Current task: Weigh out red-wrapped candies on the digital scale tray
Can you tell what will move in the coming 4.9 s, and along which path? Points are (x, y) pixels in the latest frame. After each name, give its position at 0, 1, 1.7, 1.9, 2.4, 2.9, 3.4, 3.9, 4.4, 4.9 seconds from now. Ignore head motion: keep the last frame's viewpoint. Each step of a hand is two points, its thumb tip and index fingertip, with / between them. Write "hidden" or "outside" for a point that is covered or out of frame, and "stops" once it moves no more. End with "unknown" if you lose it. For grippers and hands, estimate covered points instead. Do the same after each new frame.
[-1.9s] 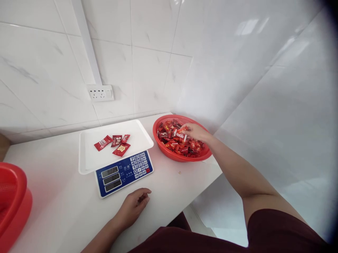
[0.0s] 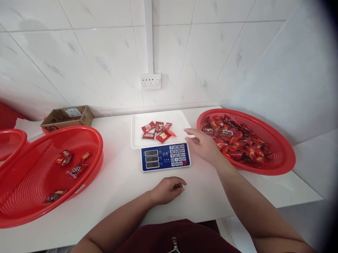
red candy packet with gold pattern: hidden hidden hidden hidden hidden hidden hidden hidden (227, 132) (197, 124)
white square packet with red characters: hidden hidden hidden hidden hidden hidden (239, 123) (253, 128) (255, 146) (255, 146)
right hand: (187, 137)/(182, 130) (232, 155)/(233, 150) (245, 140)/(241, 141) (220, 136)/(218, 128) (201, 135)/(203, 124) (215, 136)/(211, 133) (228, 126)/(225, 120) (244, 129)/(237, 121) (230, 135)/(225, 129) (197, 127)/(195, 126)

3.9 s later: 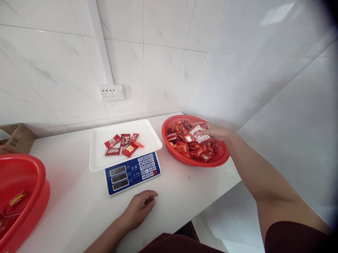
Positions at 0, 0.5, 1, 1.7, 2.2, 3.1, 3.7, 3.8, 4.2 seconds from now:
red candy packet with gold pattern: hidden (186, 136) (160, 134) (133, 147) stops
white square packet with red characters: (200, 134) (203, 149) stops
left hand: (154, 200)/(158, 197) (154, 201)/(158, 197) (154, 203)/(158, 197) (154, 203)/(158, 197) (154, 202)/(158, 197) (150, 193)/(147, 188) (146, 194)/(144, 196) (146, 193)/(144, 196) (144, 191)/(145, 196)
right hand: (196, 134)/(191, 127) (189, 139)/(185, 134) (160, 137)/(159, 136) (172, 134)/(167, 131) (174, 141)/(171, 138) (153, 199)/(147, 183) (148, 194)/(148, 198) (150, 192)/(148, 198) (151, 193)/(151, 201)

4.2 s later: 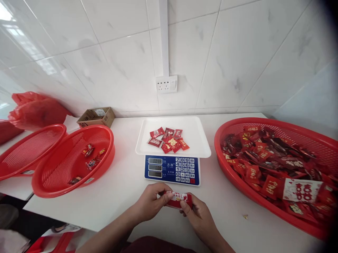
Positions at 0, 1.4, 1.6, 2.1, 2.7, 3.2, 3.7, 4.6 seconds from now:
long red and white candy packet: (177, 198) (176, 209) (174, 209) (175, 209) (179, 197) (178, 200) (178, 203) (178, 204)
left hand: (173, 194)/(174, 199) (157, 179)/(160, 179) (150, 152)/(153, 150) (160, 140)/(160, 132) (181, 201)/(183, 185) (180, 197)/(182, 194) (181, 201)/(183, 197) (182, 202)/(183, 199)
right hand: (180, 201)/(179, 207) (178, 205)/(186, 218) (177, 205)/(185, 217) (177, 206)/(186, 217) (183, 198)/(180, 205) (241, 153)/(241, 158) (250, 154)/(241, 156) (242, 142)/(238, 139)

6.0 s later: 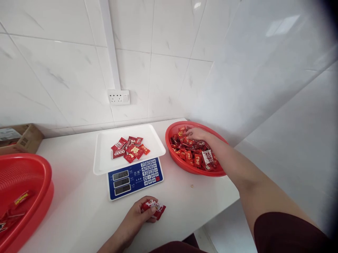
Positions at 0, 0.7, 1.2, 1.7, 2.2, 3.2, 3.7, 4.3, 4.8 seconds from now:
small red candy: (139, 141) (139, 141) (139, 141) (139, 141) (139, 141) (139, 141) (139, 141) (137, 136) (131, 148)
small orange-red candy: (145, 150) (145, 150) (145, 150) (145, 150) hidden hidden hidden hidden (164, 155)
red candy packet with gold characters: hidden (182, 132) (166, 138) (164, 138) (146, 148) (138, 152) (142, 149) stops
left hand: (157, 206)/(157, 202) (157, 209)/(158, 204) (157, 211)/(158, 205) stops
right hand: (186, 138)/(185, 137) (181, 130)/(182, 131) (163, 135)/(164, 137) (160, 128)/(158, 134) (145, 154)/(141, 146) (138, 157)/(136, 146) (143, 142)/(143, 138) (141, 133)/(139, 131) (151, 156)/(148, 153)

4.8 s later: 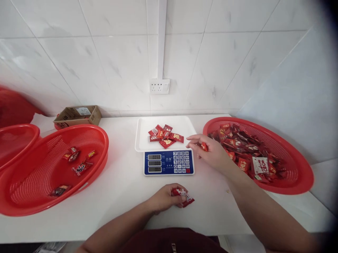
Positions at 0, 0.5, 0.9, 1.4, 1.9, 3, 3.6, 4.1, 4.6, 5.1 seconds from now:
red candy packet with white lettering: (155, 131) (155, 131) (155, 131) (155, 131) (155, 131) (155, 131) (155, 131) (157, 128) (153, 133) (153, 137)
small orange-red candy: (204, 146) (207, 192) (198, 192) (197, 192) hidden hidden hidden hidden hidden hidden
red plastic basket: (13, 144) (13, 144) (13, 144) (13, 144) hidden (80, 149) (97, 138) stops
left hand: (189, 198)/(187, 193) (188, 192)/(180, 186) (181, 188)/(177, 188) (177, 188)/(172, 194) (181, 188)/(174, 198) (112, 156)/(111, 146) (151, 131)/(154, 125) (155, 130)/(160, 122) (153, 129)/(157, 127) (148, 141)/(150, 136)
right hand: (190, 144)/(186, 141) (193, 189)/(190, 187) (184, 192)/(188, 199) (184, 193)/(184, 196) (185, 196)/(186, 197) (180, 191)/(180, 196) (178, 192)/(178, 195) stops

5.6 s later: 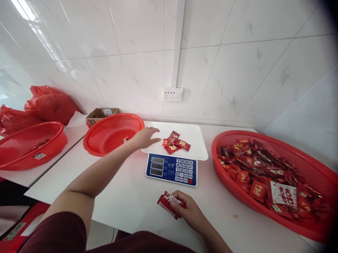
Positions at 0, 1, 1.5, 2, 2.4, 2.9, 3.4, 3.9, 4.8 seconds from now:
red candy packet with yellow emblem: (172, 148) (172, 148) (171, 138) (169, 129) (150, 136) (125, 145) stops
small orange-red candy: hidden hidden hidden hidden hidden hidden (185, 137) (169, 137) (169, 137)
long red and white candy packet: (171, 204) (170, 204) (172, 204) (172, 203) (172, 203) (175, 166) (173, 143) stops
red candy packet with gold characters: (183, 144) (183, 144) (185, 145) (174, 127) (156, 131) (133, 137) stops
left hand: (159, 138)/(158, 132) (143, 134)/(143, 126) (187, 149)/(185, 142) (175, 130)/(169, 129) (139, 126)/(136, 120) (171, 162)/(173, 159) (161, 161)/(162, 157) (166, 175)/(167, 174) (169, 182)/(172, 183)
right hand: (170, 200)/(171, 204) (169, 201)/(170, 205) (170, 200)/(171, 204) (171, 200)/(172, 204) (171, 198)/(170, 203) (176, 163)/(175, 165) (178, 139)/(184, 126) (220, 141)/(219, 133) (221, 151)/(220, 147)

